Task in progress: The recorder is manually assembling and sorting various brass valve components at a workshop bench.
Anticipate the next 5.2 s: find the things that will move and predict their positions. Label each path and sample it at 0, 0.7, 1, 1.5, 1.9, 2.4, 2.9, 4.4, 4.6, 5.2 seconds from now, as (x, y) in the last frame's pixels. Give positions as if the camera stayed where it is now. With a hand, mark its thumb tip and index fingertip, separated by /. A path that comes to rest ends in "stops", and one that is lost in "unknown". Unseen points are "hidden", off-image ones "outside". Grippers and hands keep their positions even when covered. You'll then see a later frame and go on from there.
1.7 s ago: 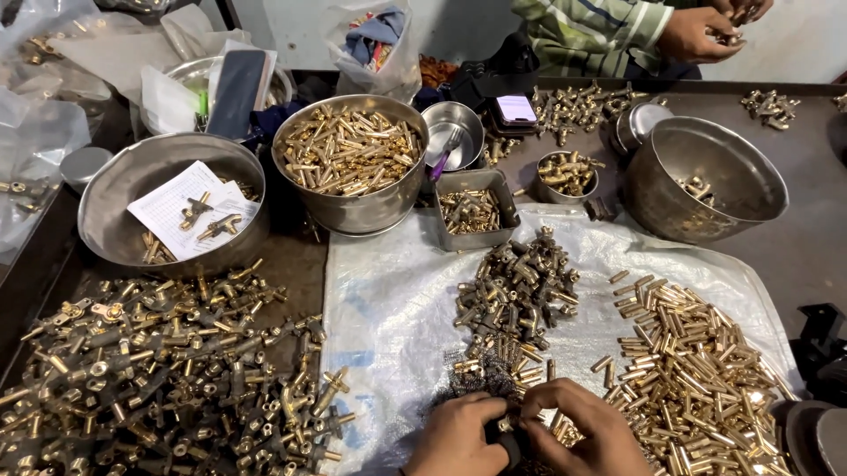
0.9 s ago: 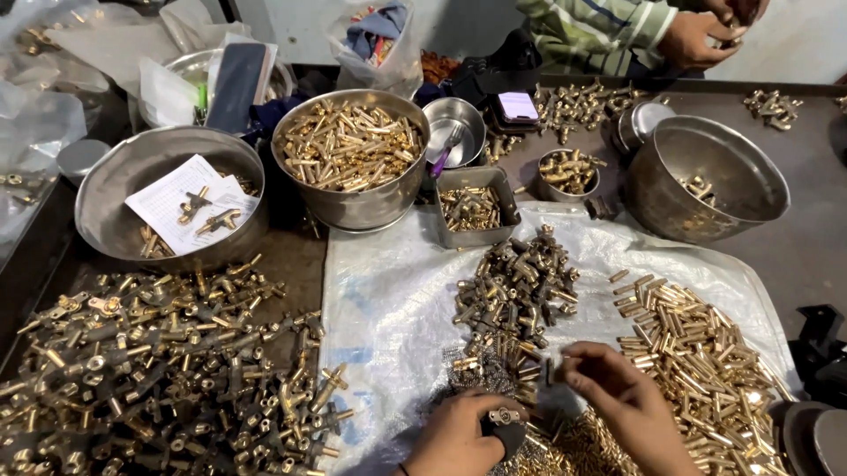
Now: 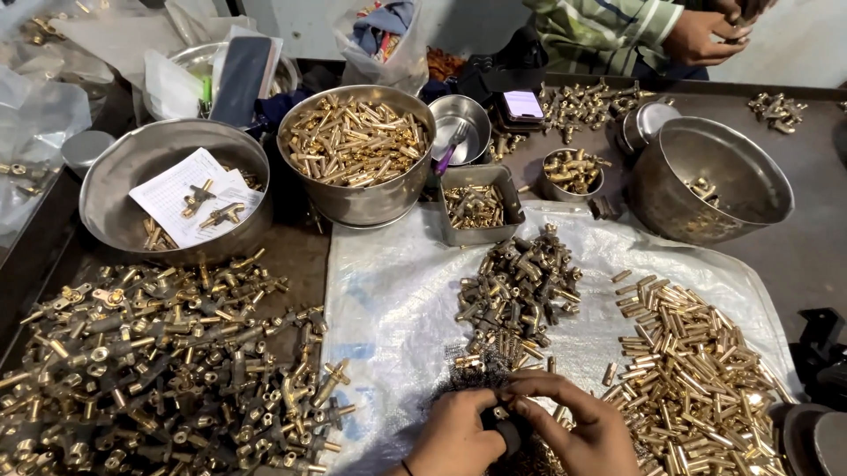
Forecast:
dark brass valve body: (500, 413) (495, 436) (488, 432) (475, 424) (469, 436) (474, 436) hidden hidden hidden hidden
left hand: (501, 436)/(513, 412) (503, 404)/(516, 410) (493, 406)/(506, 402) (483, 376)/(501, 416) (481, 377)/(496, 406) (481, 383)/(496, 402) (495, 396)/(493, 377) (516, 414)/(516, 402) (516, 416)/(516, 405) (512, 424)/(507, 401)
right hand: (525, 409)/(515, 392) (590, 389)/(585, 372) (592, 398)/(592, 387) (532, 391)/(526, 374) (507, 423)/(505, 403) (509, 417)/(517, 404) (534, 348)/(536, 331) (585, 333)/(584, 316) (578, 338)/(580, 322) (526, 397)/(518, 382)

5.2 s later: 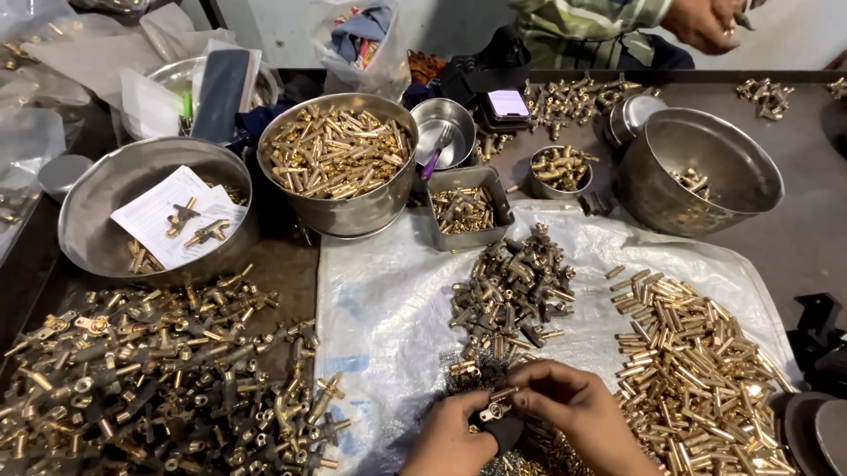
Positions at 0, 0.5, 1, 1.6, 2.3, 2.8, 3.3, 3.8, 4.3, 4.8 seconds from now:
dark brass valve body: (494, 411) (496, 421) (471, 431) (468, 425) (476, 438) (474, 411) (472, 381) (453, 395) (68, 364) hidden
left hand: (511, 427)/(505, 403) (517, 444)/(514, 424) (483, 389)/(497, 406) (469, 366)/(495, 402) (483, 393)/(489, 397) (507, 410)/(518, 425) (493, 397)/(489, 361) (447, 382)/(460, 345) (88, 394)/(59, 345) (503, 386)/(513, 362)
right hand: (524, 398)/(514, 384) (525, 419)/(517, 397) (589, 413)/(578, 391) (558, 410)/(559, 389) (509, 429)/(512, 411) (542, 330)/(543, 321) (510, 350)/(513, 338) (510, 352)/(510, 341) (586, 356)/(586, 345) (556, 346)/(546, 325)

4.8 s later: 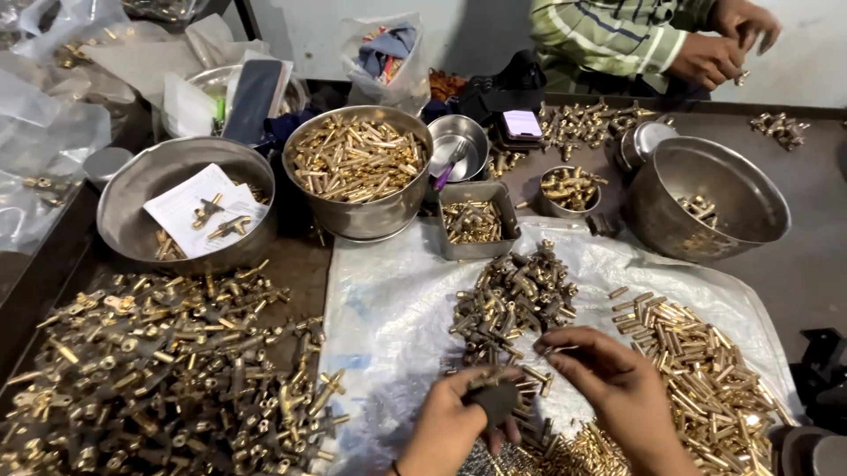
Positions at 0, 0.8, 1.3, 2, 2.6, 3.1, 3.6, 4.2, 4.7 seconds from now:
dark brass valve body: (492, 379) (472, 392) (486, 414) (487, 407) (494, 421) (495, 424) hidden hidden hidden
small brass spindle: hidden hidden hidden hidden (549, 352) (508, 412) hidden hidden hidden
left hand: (501, 399)/(513, 376) (495, 402)/(492, 394) (498, 429)/(501, 401) (505, 422)/(510, 404) (505, 440)/(506, 419) (506, 443)/(506, 430) (505, 419)/(506, 443) (495, 397)/(503, 428) (502, 401)/(503, 435)
right hand: (556, 364)/(547, 343) (516, 395)/(512, 374) (506, 409)/(504, 397) (550, 368)/(546, 345) (554, 365)/(553, 344) (528, 407)/(521, 388) (574, 381)/(571, 346) (600, 359)/(586, 335) (619, 336)/(660, 290)

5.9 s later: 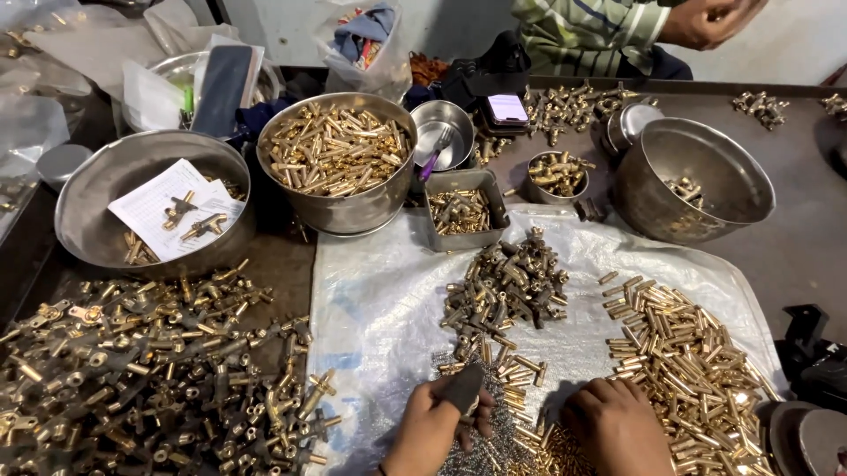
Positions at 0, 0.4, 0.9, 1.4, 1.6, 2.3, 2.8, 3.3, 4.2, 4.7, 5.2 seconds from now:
dark brass valve body: (468, 416) (465, 408) (470, 423) (452, 396) (445, 385) (421, 348) stops
left hand: (472, 377)/(487, 403) (462, 362)/(486, 406) (466, 375)/(484, 397) (479, 383)/(496, 397) (465, 373)/(473, 416) (464, 381)/(477, 378) (488, 406)/(487, 383) (493, 416)/(484, 389) (491, 412)/(496, 392) (492, 424)/(493, 399) (506, 421)/(505, 408)
right hand: (568, 415)/(571, 397) (550, 399)/(547, 389) (496, 415)/(497, 399) (536, 351)/(537, 336) (550, 325)/(559, 301) (506, 374)/(498, 354) (515, 389)/(512, 372) (511, 388)/(507, 367) (521, 391)/(513, 376) (504, 402)/(499, 387) (551, 313)/(562, 301)

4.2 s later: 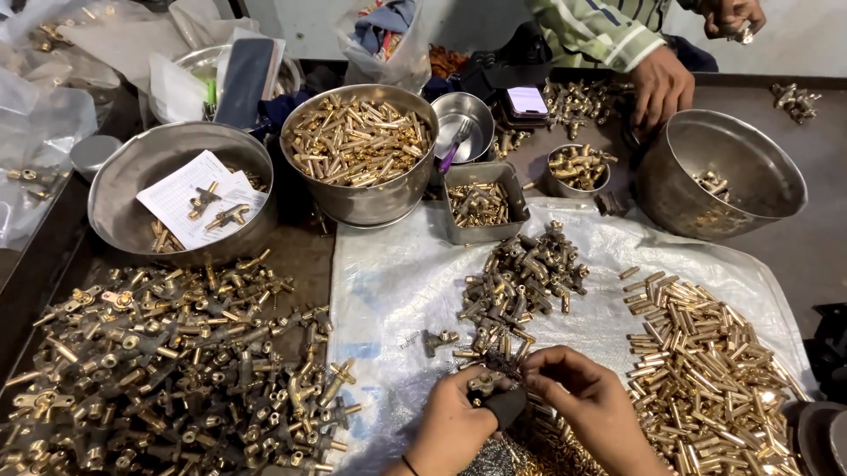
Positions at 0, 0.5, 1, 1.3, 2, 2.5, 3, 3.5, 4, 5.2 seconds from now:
dark brass valve body: (487, 385) (494, 396) (501, 395) (503, 399) (496, 396) (497, 404) (496, 398) (490, 394) (492, 405) (485, 423)
left hand: (506, 404)/(512, 385) (507, 416)/(509, 392) (521, 413)/(520, 401) (519, 414)/(519, 406) (515, 409)/(505, 400) (501, 423)/(499, 401) (512, 408)/(500, 392) (502, 407)/(502, 400) (494, 427)/(503, 396) (493, 387)/(505, 406)
right hand: (537, 384)/(529, 369) (520, 394)/(515, 379) (568, 307)/(580, 296) (594, 321)/(598, 305) (690, 326)/(689, 313) (523, 385)/(517, 364) (843, 328)/(813, 323) (754, 340)/(738, 325) (520, 386)/(513, 369) (609, 420)/(594, 390)

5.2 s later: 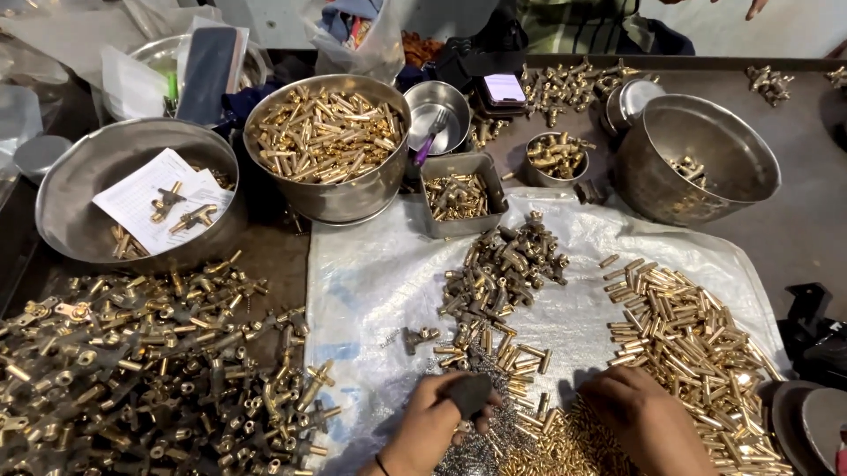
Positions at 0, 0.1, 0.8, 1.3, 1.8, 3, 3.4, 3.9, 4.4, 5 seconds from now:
dark brass valve body: (420, 338) (420, 338) (420, 338) (420, 338) (420, 338) (392, 329) (287, 343) (320, 401) (465, 428) (519, 378)
dark brass valve body: (474, 420) (475, 421) (453, 417) (456, 416) hidden hidden hidden hidden hidden hidden
left hand: (481, 384)/(493, 402) (483, 387)/(497, 401) (457, 359)/(476, 383) (460, 365)/(476, 382) (438, 418)/(455, 401) (394, 347)/(401, 320) (290, 365)/(286, 318) (342, 424)/(326, 374) (492, 441)/(492, 448) (522, 395)/(534, 393)
right hand: (597, 410)/(582, 381) (586, 406)/(578, 381) (493, 406)/(484, 384) (481, 412)/(482, 390) (502, 422)/(508, 413) (444, 344)/(444, 332) (382, 368)/(359, 335) (412, 368)/(396, 343) (568, 380)/(562, 353) (546, 392)/(536, 379)

